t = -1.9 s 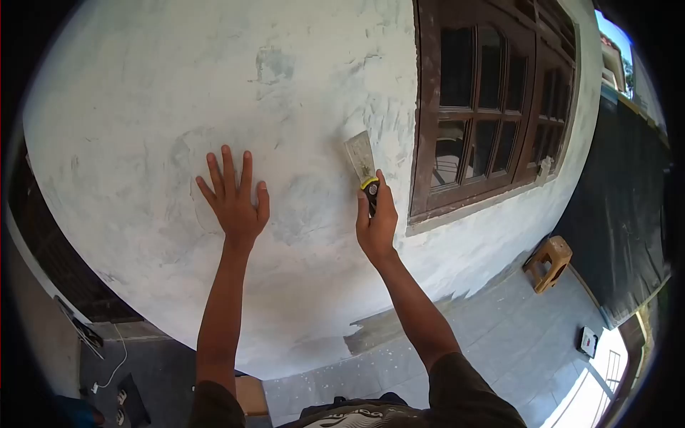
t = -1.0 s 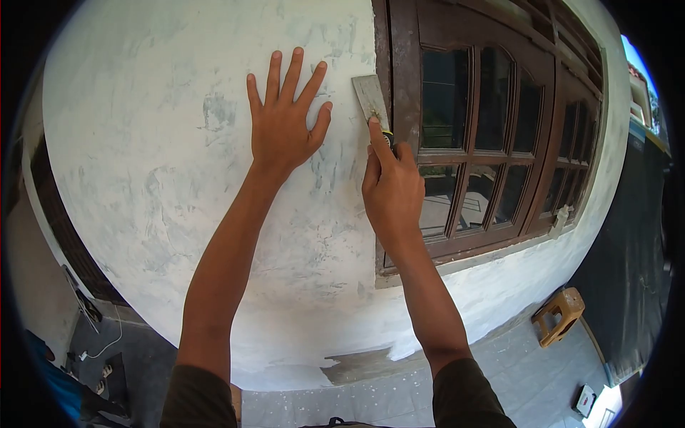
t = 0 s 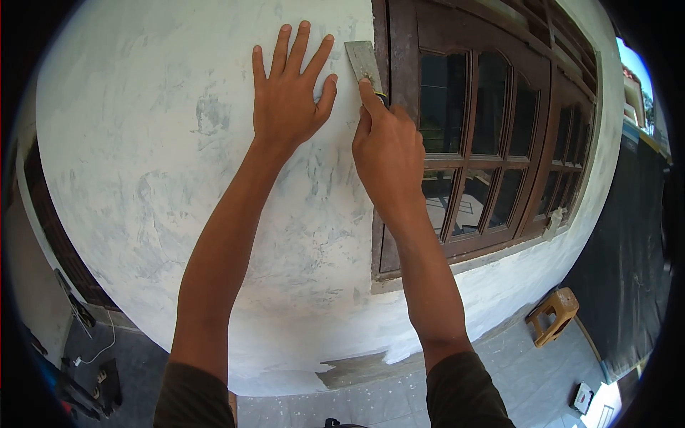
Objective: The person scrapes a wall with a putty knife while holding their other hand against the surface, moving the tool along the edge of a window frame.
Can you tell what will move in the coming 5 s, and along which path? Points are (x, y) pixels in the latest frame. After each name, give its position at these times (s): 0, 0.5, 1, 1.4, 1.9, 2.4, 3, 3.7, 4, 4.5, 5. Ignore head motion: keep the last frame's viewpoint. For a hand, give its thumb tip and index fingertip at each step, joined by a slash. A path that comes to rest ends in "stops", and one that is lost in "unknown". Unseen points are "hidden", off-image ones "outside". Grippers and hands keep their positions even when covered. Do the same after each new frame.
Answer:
putty knife with black and yellow handle: (369, 87) (375, 87) (377, 100) (377, 102) (375, 102) (374, 89) (382, 96) (381, 97) (380, 88) (379, 102) (376, 80)
right hand: (366, 117)/(366, 90) (371, 120)/(371, 87) (374, 123)/(372, 100) (375, 123)/(372, 103) (373, 125)/(372, 105) (370, 116)/(369, 92) (385, 116)/(380, 95) (382, 118)/(378, 96) (379, 114)/(376, 94) (380, 124)/(377, 99) (374, 110)/(373, 87)

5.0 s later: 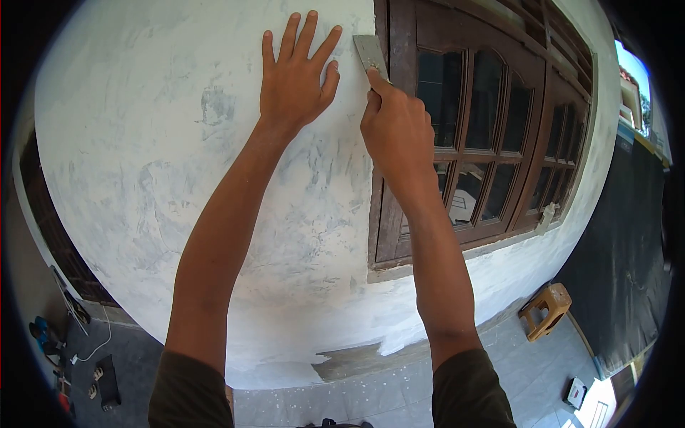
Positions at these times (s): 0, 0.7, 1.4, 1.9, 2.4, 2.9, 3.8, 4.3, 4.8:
putty knife with black and yellow handle: (377, 76) (378, 88) (376, 79) (374, 73) (380, 84) (378, 81) (377, 62) (380, 71) (377, 76)

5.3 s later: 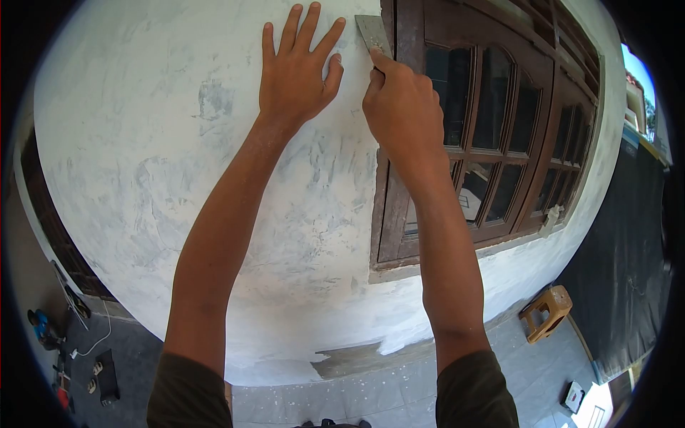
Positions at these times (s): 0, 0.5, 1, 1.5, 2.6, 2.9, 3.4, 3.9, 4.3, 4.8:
putty knife with black and yellow handle: (380, 55) (384, 60) (385, 81) (381, 75) (384, 67) (380, 59) (385, 60) (386, 40) (386, 32) (386, 40)
left hand: (331, 58)/(336, 19) (329, 59)/(336, 20) (334, 54)/(345, 19) (330, 59)/(335, 20) (333, 40)/(337, 3) stops
right hand: (379, 78)/(374, 63) (390, 94)/(382, 65) (392, 111)/(384, 81) (384, 99)/(379, 79) (381, 83)/(377, 69) (380, 79)/(377, 62) (385, 77)/(382, 61) (388, 65)/(383, 44) (389, 59)/(383, 39) (387, 59)/(383, 46)

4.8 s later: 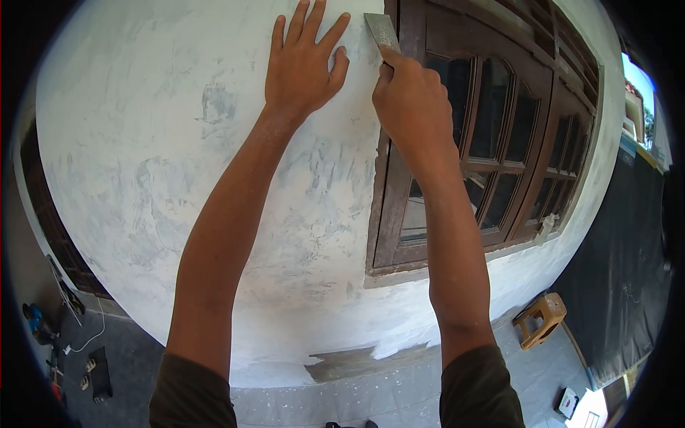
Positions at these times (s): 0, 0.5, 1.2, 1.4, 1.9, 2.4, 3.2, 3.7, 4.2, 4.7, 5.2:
putty knife with black and yellow handle: (389, 50) (387, 63) (390, 61) (387, 41) (387, 39) (385, 68) (388, 91) (387, 73) (384, 40) (387, 55) (388, 88)
right hand: (389, 70)/(385, 56) (391, 90)/(383, 67) (395, 88)/(386, 68) (389, 75)/(383, 55) (385, 59)/(383, 49) (387, 93)/(381, 74) (386, 110)/(384, 94) (385, 94)/(382, 81) (381, 62)/(380, 51) (382, 76)/(382, 65) (386, 109)/(384, 94)

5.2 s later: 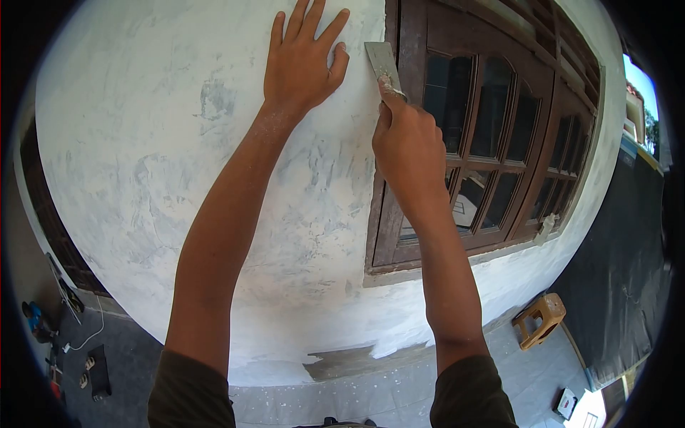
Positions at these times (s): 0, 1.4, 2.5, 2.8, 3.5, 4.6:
putty knife with black and yellow handle: (389, 85) (389, 56) (386, 50) (385, 73) (385, 55) (388, 48)
right hand: (387, 106)/(384, 91) (388, 84)/(385, 67) (384, 77)/(380, 61) (385, 94)/(382, 80) (383, 76)/(381, 61) (385, 64)/(382, 52)

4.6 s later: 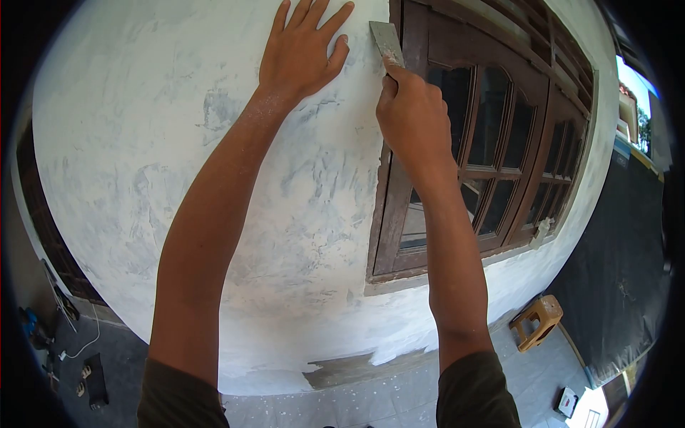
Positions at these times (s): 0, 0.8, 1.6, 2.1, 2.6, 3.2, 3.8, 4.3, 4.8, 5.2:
putty knife with black and yellow handle: (393, 61) (396, 55) (397, 63) (393, 77) (392, 51) (392, 38) (389, 85) (390, 50) (392, 35) (391, 32)
right hand: (391, 78)/(387, 65) (395, 74)/(392, 60) (402, 89)/(393, 70) (397, 103)/(389, 82) (394, 79)/(387, 61) (393, 72)/(386, 54) (389, 112)/(383, 95) (389, 77)/(383, 64) (396, 66)/(389, 49) (393, 64)/(387, 48)

